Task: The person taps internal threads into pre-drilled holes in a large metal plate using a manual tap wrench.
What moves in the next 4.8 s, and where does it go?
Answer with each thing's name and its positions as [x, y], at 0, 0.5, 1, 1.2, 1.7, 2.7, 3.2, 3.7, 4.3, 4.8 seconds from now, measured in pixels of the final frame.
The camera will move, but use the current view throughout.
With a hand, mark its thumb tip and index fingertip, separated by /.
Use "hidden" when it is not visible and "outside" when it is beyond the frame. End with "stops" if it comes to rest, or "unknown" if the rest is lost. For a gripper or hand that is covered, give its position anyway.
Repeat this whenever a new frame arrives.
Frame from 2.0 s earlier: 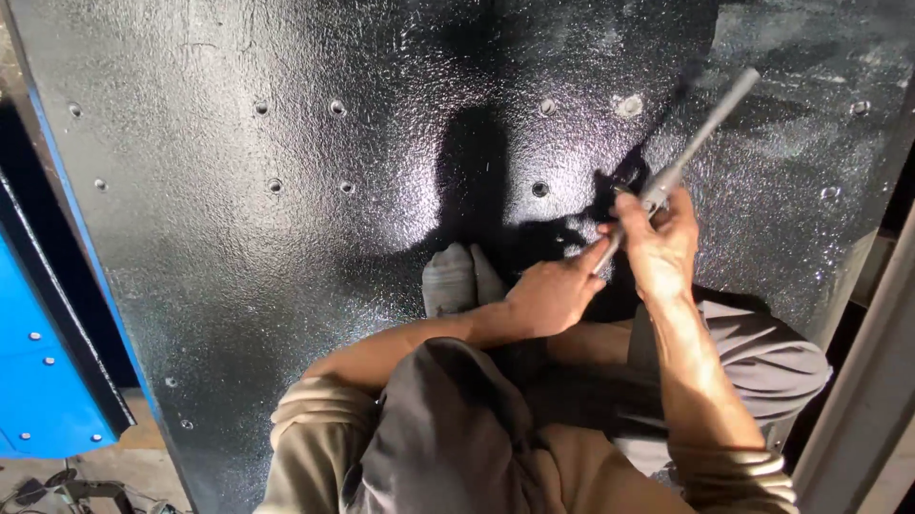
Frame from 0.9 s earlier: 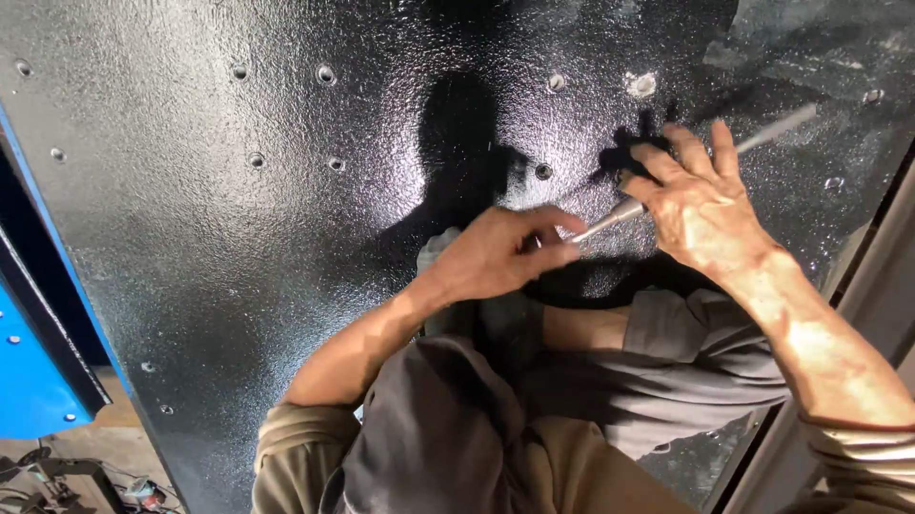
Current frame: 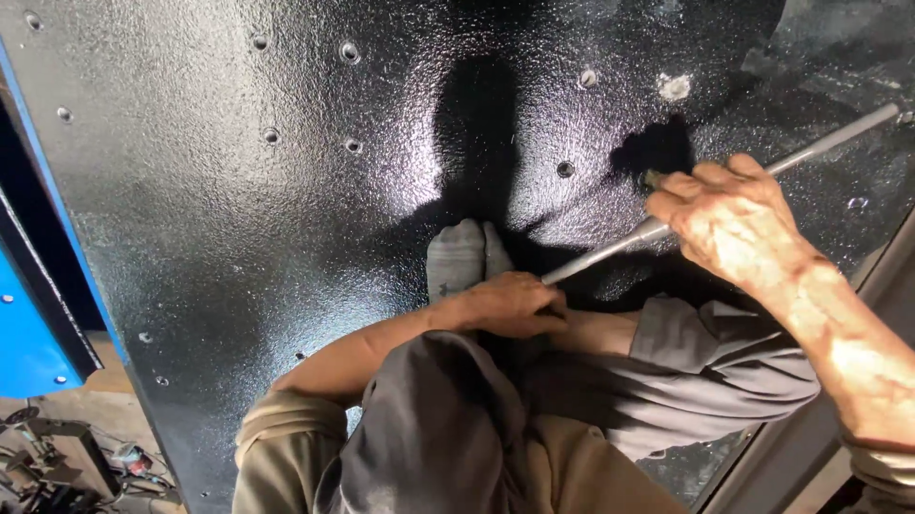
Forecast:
steel tap wrench with tap: [698, 208] [633, 206] [629, 201] [615, 204] [606, 177] [627, 204] [621, 185] [650, 206] [615, 201] [620, 201]
left hand: [558, 328]/[557, 315] [561, 317]/[546, 310] [562, 315]/[543, 307] [576, 296]/[573, 268] [603, 269]/[601, 278] [549, 203]/[552, 193] [612, 290]/[614, 295] [568, 269]/[567, 266] [607, 301]/[616, 288] [539, 252]/[531, 251]
right hand: [687, 223]/[658, 206] [616, 199]/[618, 184] [606, 204]/[606, 190] [597, 195]/[604, 186] [596, 161]/[628, 132] [595, 184]/[618, 172] [601, 178]/[621, 155] [640, 204]/[619, 186] [575, 173]/[584, 178] [641, 207]/[680, 161]

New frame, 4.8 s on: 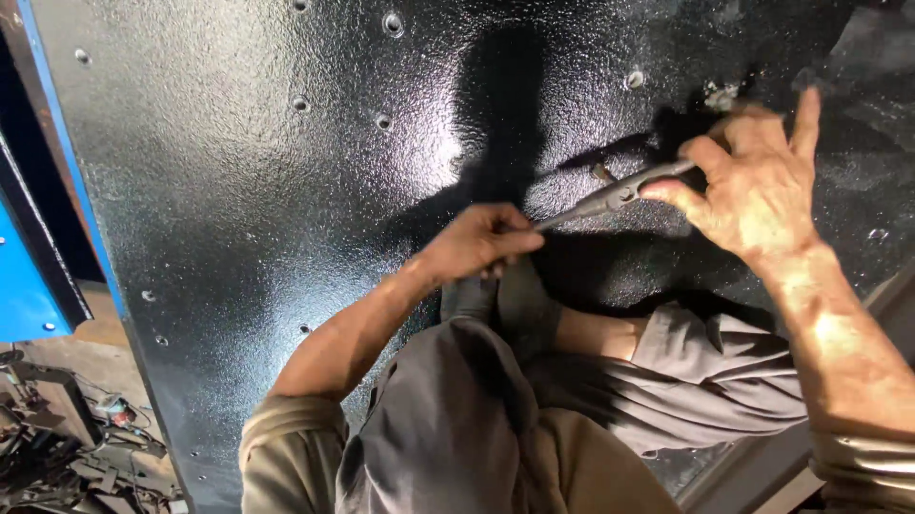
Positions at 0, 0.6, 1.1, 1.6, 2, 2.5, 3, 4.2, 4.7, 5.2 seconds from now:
steel tap wrench with tap: [623, 193] [613, 184] [595, 188] [600, 193] [603, 201] [610, 181] [617, 182] [608, 169] [607, 194] [606, 188]
left hand: [540, 242]/[531, 242] [743, 108]/[738, 85] [538, 307]/[547, 291] [742, 135]/[740, 80] [554, 305]/[564, 299] [761, 163]/[745, 116] [490, 196]/[496, 155] [742, 61]/[733, 54] [721, 192]/[712, 169] [576, 285]/[579, 271]
right hand: [644, 199]/[684, 155] [563, 239]/[552, 237] [612, 138]/[623, 105] [547, 319]/[556, 292] [593, 140]/[609, 118] [553, 313]/[563, 282] [691, 147]/[707, 162] [559, 281]/[572, 248] [461, 224]/[432, 185] [616, 12]/[608, 2]

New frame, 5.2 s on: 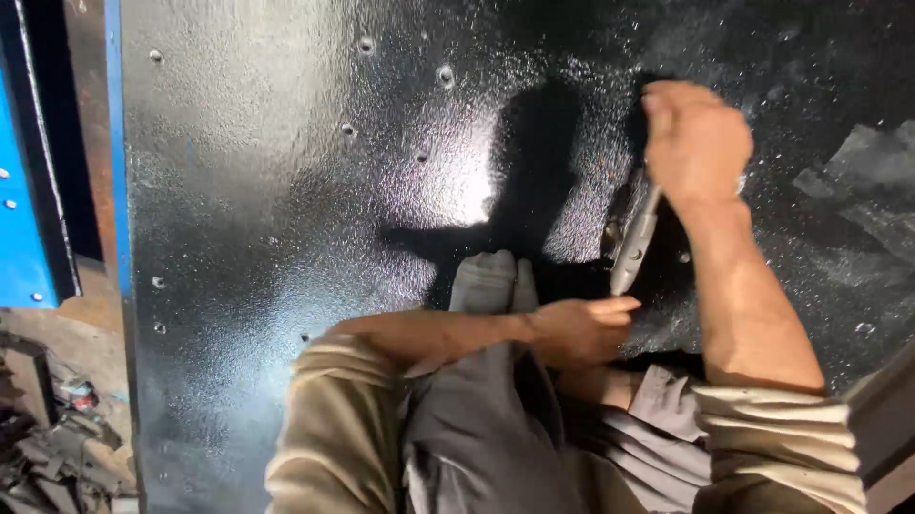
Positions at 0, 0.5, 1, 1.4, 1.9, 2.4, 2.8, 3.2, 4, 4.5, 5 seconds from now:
steel tap wrench with tap: [635, 251] [621, 258] [612, 250] [584, 247] [617, 250] [644, 247] [625, 254] [606, 262] [613, 254] [586, 248] [625, 248]
left hand: [595, 339]/[599, 325] [493, 279]/[487, 262] [759, 199]/[739, 179] [701, 332]/[695, 292] [646, 270]/[635, 241] [548, 195]/[546, 175] [575, 114]/[591, 136] [742, 116]/[716, 142] [527, 180]/[519, 208] [574, 394]/[574, 384] [652, 203]/[671, 181]
right hand: [659, 105]/[652, 96] [760, 208]/[734, 228] [496, 313]/[496, 301] [582, 302]/[582, 279] [520, 159]/[521, 162] [791, 232]/[784, 215] [728, 313]/[722, 300] [551, 295]/[543, 300] [707, 262]/[703, 277] [530, 86]/[550, 113] [544, 341]/[534, 329]

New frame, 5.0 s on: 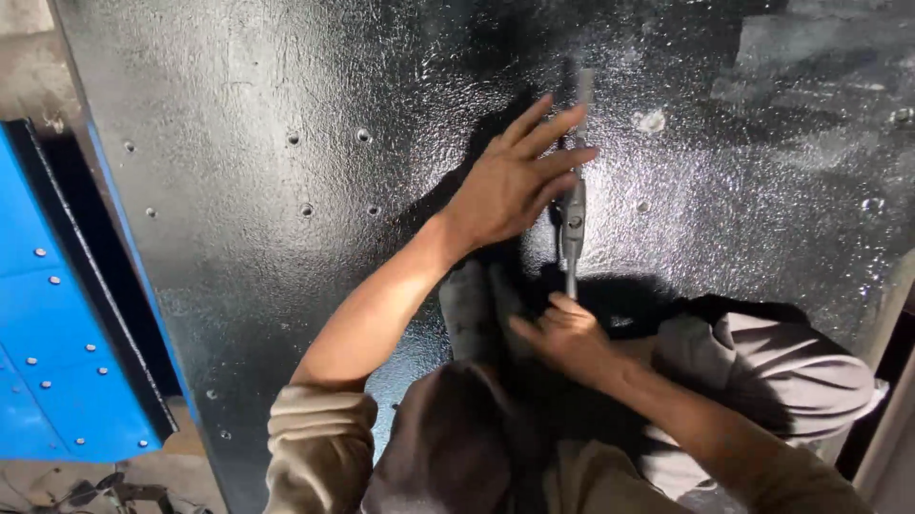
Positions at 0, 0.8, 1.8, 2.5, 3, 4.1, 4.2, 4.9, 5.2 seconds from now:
steel tap wrench with tap: [575, 220] [541, 201] [573, 207] [547, 204] [566, 209] [578, 209] [572, 208] [622, 228] [761, 214]
left hand: [565, 176]/[581, 146] [488, 203]/[498, 180] [513, 219]/[510, 183] [512, 209]/[507, 177] [499, 207]/[491, 178] [533, 257]/[532, 229] [543, 267]/[545, 243] [527, 297]/[534, 304] [512, 340]/[532, 332]
right hand: [537, 329]/[524, 320] [481, 297]/[495, 256] [596, 204]/[625, 194] [543, 227]/[545, 188] [580, 223]/[603, 185] [561, 206]/[658, 156] [559, 205]/[639, 141] [615, 255]/[596, 257] [739, 223]/[732, 185]

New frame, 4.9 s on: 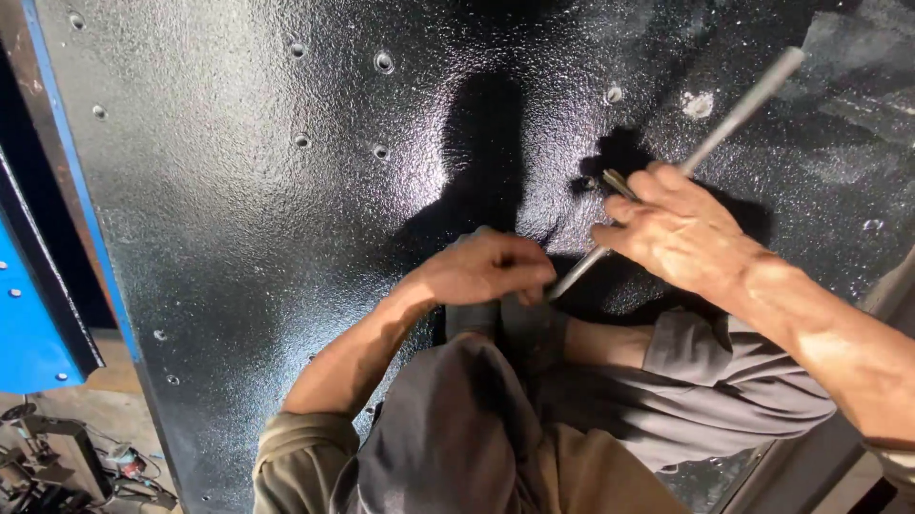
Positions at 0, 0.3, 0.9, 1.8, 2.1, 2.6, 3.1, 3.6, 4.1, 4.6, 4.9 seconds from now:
steel tap wrench with tap: [650, 211] [800, 209] outside outside outside [854, 222] [847, 222] [867, 226] [872, 226] [861, 238] [830, 229]
left hand: [545, 278]/[548, 285] [546, 332]/[565, 323] [706, 435]/[726, 427] [503, 191]/[481, 121] [474, 176]/[444, 112] [501, 148]/[474, 107] [704, 283]/[707, 249] [732, 323]/[725, 313] [736, 309]/[718, 306] [709, 273]/[710, 263] [729, 193]/[718, 176]
right hand: [640, 240]/[618, 239] [773, 216]/[774, 174] outside [888, 205]/[910, 172] [897, 218]/outside [832, 209]/[886, 198] [834, 219]/[878, 180] [875, 209]/outside [877, 240]/[855, 204] [834, 243]/[805, 202] [795, 207]/[817, 202]

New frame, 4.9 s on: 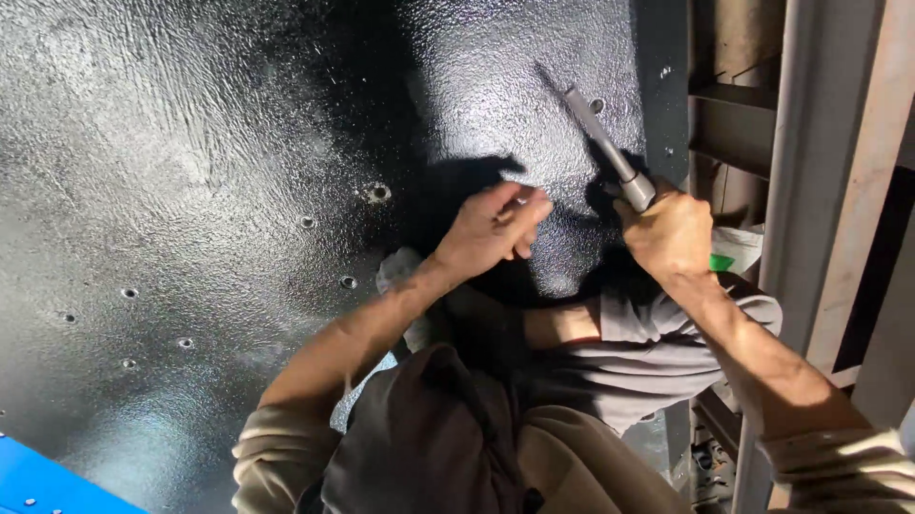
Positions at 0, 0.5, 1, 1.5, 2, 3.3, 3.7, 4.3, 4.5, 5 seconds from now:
steel tap wrench with tap: [655, 214] [655, 198] [658, 228] [658, 231] [678, 224] [624, 178] [613, 166] [666, 222] [588, 144] [685, 217]
left hand: [548, 212]/[545, 200] [608, 296]/[609, 297] [530, 238]/[529, 249] [596, 315]/[611, 302] [625, 311]/[632, 293] [725, 129]/[721, 129] [585, 283]/[600, 277] [740, 176]/[718, 163] [560, 129]/[544, 133] [773, 207]/[743, 197]
right hand: [622, 205]/[638, 196] [664, 190]/[693, 159] [631, 232]/[621, 207] [619, 198]/[626, 222] [647, 204]/[652, 208] [599, 281]/[610, 259] [657, 346]/[662, 339] [649, 323]/[659, 324] [659, 325]/[665, 326] [643, 331]/[647, 334]

